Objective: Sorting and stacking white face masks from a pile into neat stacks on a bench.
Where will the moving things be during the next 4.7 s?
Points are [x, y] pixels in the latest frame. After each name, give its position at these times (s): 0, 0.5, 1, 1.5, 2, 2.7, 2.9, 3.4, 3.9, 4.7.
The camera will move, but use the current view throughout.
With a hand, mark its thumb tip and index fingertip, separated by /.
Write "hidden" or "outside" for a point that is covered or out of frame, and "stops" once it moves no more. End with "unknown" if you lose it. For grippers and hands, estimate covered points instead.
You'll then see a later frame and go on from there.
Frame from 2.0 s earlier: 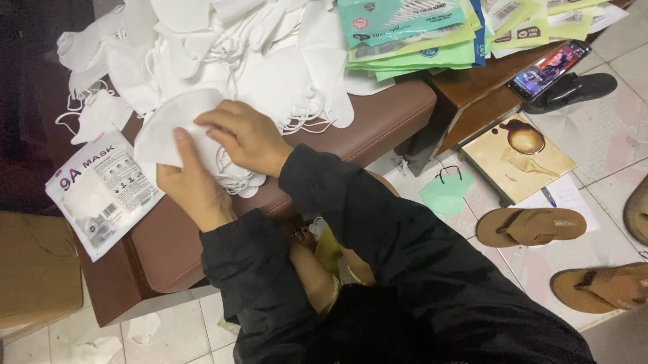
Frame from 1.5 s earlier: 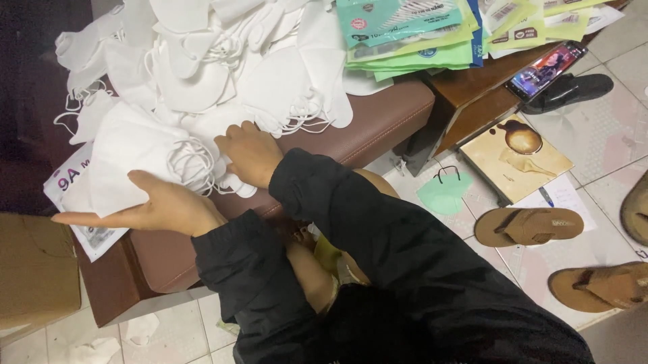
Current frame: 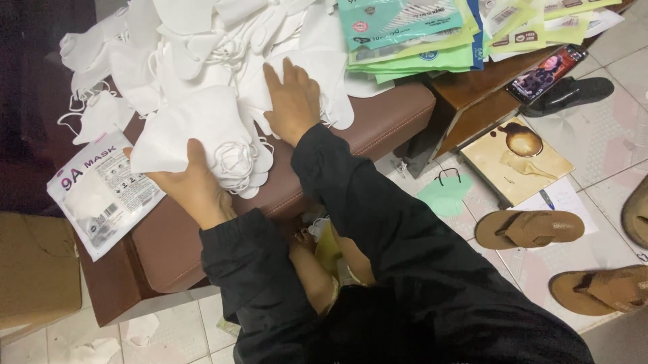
stack of white face masks: [192, 133] [194, 134] [192, 135] [186, 137] [188, 137] [185, 146] [185, 135] [187, 143] [143, 148] [191, 135]
white face mask: [265, 83] [267, 89] [264, 84] [252, 73] [227, 86] [200, 115] [220, 90] [174, 131] hidden hidden
left hand: [192, 141]/[126, 153] [194, 141]/[130, 146] [189, 141]/[126, 150] [182, 144]/[117, 153] [188, 142]/[131, 142] [183, 136]/[163, 130] [175, 140]/[162, 135] [180, 138]/[165, 140] [120, 169]/[123, 167] [173, 144]/[110, 168]
right hand: [268, 113]/[267, 65] [293, 87]/[286, 88] [292, 89]/[296, 52] [288, 55]/[290, 51] [261, 71]/[252, 59] [250, 83]/[243, 81] [269, 61]/[261, 56] [231, 95]/[230, 100] [218, 178]/[204, 137] [260, 115]/[272, 78]

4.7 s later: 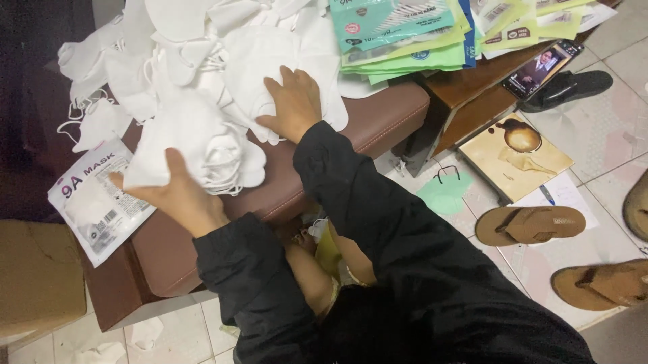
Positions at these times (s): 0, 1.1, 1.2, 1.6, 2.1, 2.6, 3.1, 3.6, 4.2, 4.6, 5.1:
stack of white face masks: [187, 142] [215, 144] [211, 140] [211, 144] [222, 134] [214, 136] [200, 137] [209, 136] [195, 140] [198, 131] [193, 137]
white face mask: [253, 73] [255, 76] [254, 72] [214, 103] hidden hidden hidden hidden hidden hidden hidden
white face mask: hidden hidden hidden hidden [258, 68] [244, 71] [199, 127] [208, 130] hidden hidden hidden
white face mask: hidden hidden hidden hidden hidden hidden [263, 59] [258, 67] [188, 132] hidden hidden
left hand: [169, 151]/[109, 176] [203, 152]/[201, 135] [198, 152]/[199, 137] [162, 137]/[193, 131] [196, 137]/[197, 132] [187, 134]/[191, 133] [192, 137]/[170, 136] [194, 144]/[190, 129] [179, 137]/[163, 133] [187, 144]/[174, 130] [172, 142]/[168, 134]
right hand: [257, 119]/[267, 83] [281, 71]/[279, 60] [280, 65]/[282, 62] [244, 80]/[251, 80] [278, 86]/[297, 34] [269, 59]/[270, 60] [234, 96]/[235, 88] [284, 75]/[285, 79] [218, 146]/[208, 141] [270, 97]/[273, 58] [275, 60]/[271, 51]

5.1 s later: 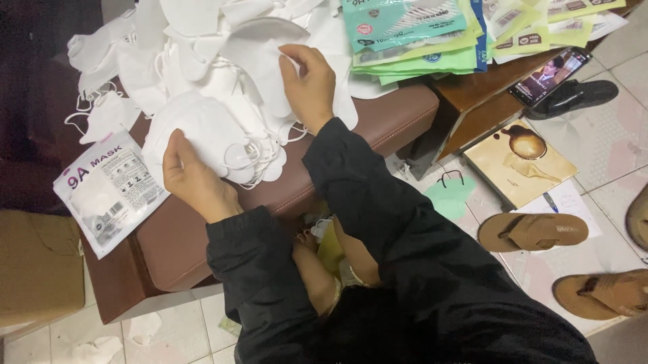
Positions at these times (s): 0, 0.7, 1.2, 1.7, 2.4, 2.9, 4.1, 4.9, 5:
stack of white face masks: [200, 133] [193, 133] [183, 147] [183, 138] [189, 136] [206, 146] [201, 130] stops
white face mask: [263, 59] [234, 106] [183, 144] [183, 136] [189, 134] hidden hidden hidden hidden
white face mask: hidden hidden [234, 117] [240, 109] [246, 96] [212, 100] hidden hidden hidden
white face mask: hidden hidden hidden hidden hidden hidden [255, 99] [245, 64] [232, 64]
left hand: [179, 138]/[175, 130] [148, 141]/[176, 125] [168, 155]/[94, 175] [172, 151]/[160, 137] [177, 149]/[169, 135] [180, 127]/[198, 131] [186, 145]/[180, 128] [186, 144]/[178, 129] [177, 133]/[179, 126]
right hand: [285, 59]/[281, 50] [248, 92]/[244, 89] [245, 106]/[246, 96] [257, 110]/[256, 90] [270, 76]/[265, 65] [250, 81]/[249, 84] [281, 92]/[277, 94] [286, 59]/[289, 38] [272, 61]/[275, 44]

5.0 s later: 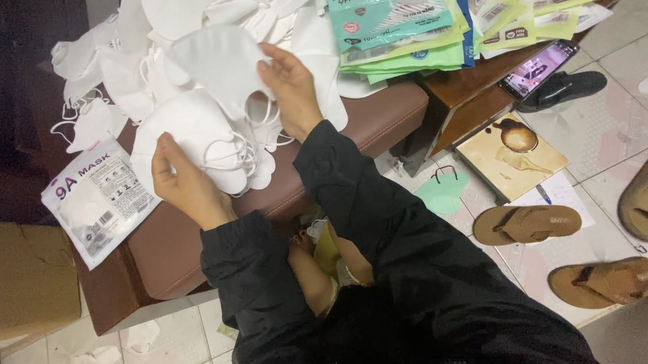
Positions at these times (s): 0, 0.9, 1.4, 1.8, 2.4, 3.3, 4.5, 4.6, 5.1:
stack of white face masks: [190, 139] [181, 142] [177, 144] [191, 149] [199, 135] [207, 140] [209, 139] [209, 138] [198, 134]
white face mask: [220, 67] [178, 138] hidden hidden hidden hidden hidden hidden hidden
white face mask: hidden [262, 101] [231, 44] [185, 133] hidden hidden hidden hidden hidden
white face mask: hidden hidden hidden hidden [259, 104] [246, 73] [217, 109] [212, 115] hidden
left hand: [165, 139]/[168, 132] [163, 163]/[91, 171] [161, 163]/[100, 167] [140, 151]/[127, 144] [187, 149]/[117, 136] [192, 143]/[184, 119] [162, 134]/[170, 118] [165, 130]/[181, 116] [178, 151]/[179, 130]
right hand: [261, 63]/[263, 45] [246, 134]/[240, 126] [258, 66]/[259, 67] [223, 131]/[216, 124] [272, 102]/[281, 63] [272, 57]/[272, 50] [246, 78]/[244, 76] [240, 84]/[239, 85] [241, 126]/[247, 93]

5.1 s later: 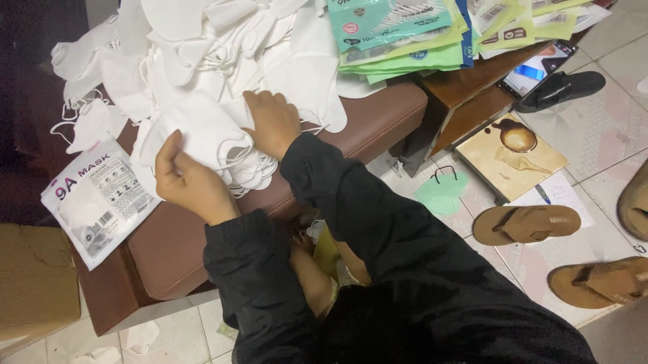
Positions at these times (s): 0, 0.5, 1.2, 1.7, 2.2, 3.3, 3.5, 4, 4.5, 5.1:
stack of white face masks: [197, 136] [196, 133] [194, 135] [199, 142] [197, 138] [204, 141] [196, 139] [186, 139] [207, 147] [190, 142]
white face mask: [236, 113] [235, 113] [239, 100] [222, 95] hidden hidden hidden hidden hidden hidden
white face mask: hidden hidden hidden hidden [245, 106] [203, 124] hidden hidden hidden hidden
white face mask: hidden hidden hidden hidden hidden hidden [242, 113] [231, 101] [208, 116] [190, 140]
left hand: [177, 154]/[178, 133] [176, 154]/[175, 133] [172, 156]/[170, 134] [156, 140]/[170, 134] [174, 150]/[119, 143] [181, 135]/[161, 133] [168, 158]/[108, 160] [162, 157]/[153, 145] [168, 136]/[165, 131] [152, 157]/[139, 147]
right hand: [241, 128]/[247, 95] [246, 126]/[248, 102] [256, 87]/[252, 82] [257, 67]/[258, 67] [256, 97]/[268, 72] [221, 111]/[229, 103] [235, 118]/[255, 88] [252, 87]/[254, 84] [230, 94]/[231, 79] [246, 140]/[240, 92]

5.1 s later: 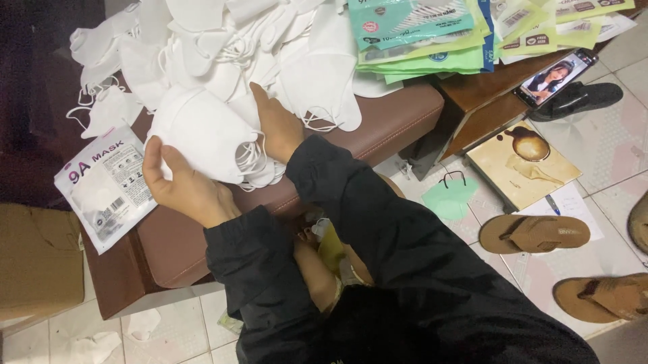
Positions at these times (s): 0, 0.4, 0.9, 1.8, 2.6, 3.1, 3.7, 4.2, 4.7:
stack of white face masks: [205, 133] [210, 134] [218, 134] [189, 137] [221, 131] [217, 117] [205, 120] [208, 122] [205, 138]
white face mask: [309, 81] [285, 80] [279, 84] [242, 101] [224, 115] hidden hidden hidden hidden
white face mask: hidden hidden hidden hidden hidden [297, 84] [297, 84] [282, 83] [259, 84]
left hand: [167, 146]/[155, 136] [174, 144]/[164, 135] [179, 144]/[171, 133] [154, 151]/[143, 142] [182, 132]/[177, 119] [223, 126]/[168, 113] [201, 134]/[186, 125] [203, 135]/[195, 123] [180, 122]/[203, 121]
right hand: [259, 134]/[256, 86] [299, 75]/[304, 31] [301, 86]/[302, 54] [251, 90]/[257, 83] [233, 92]/[239, 97] [234, 92]/[246, 75] [287, 87]/[296, 47] [298, 76]/[295, 70] [276, 60]/[276, 61]

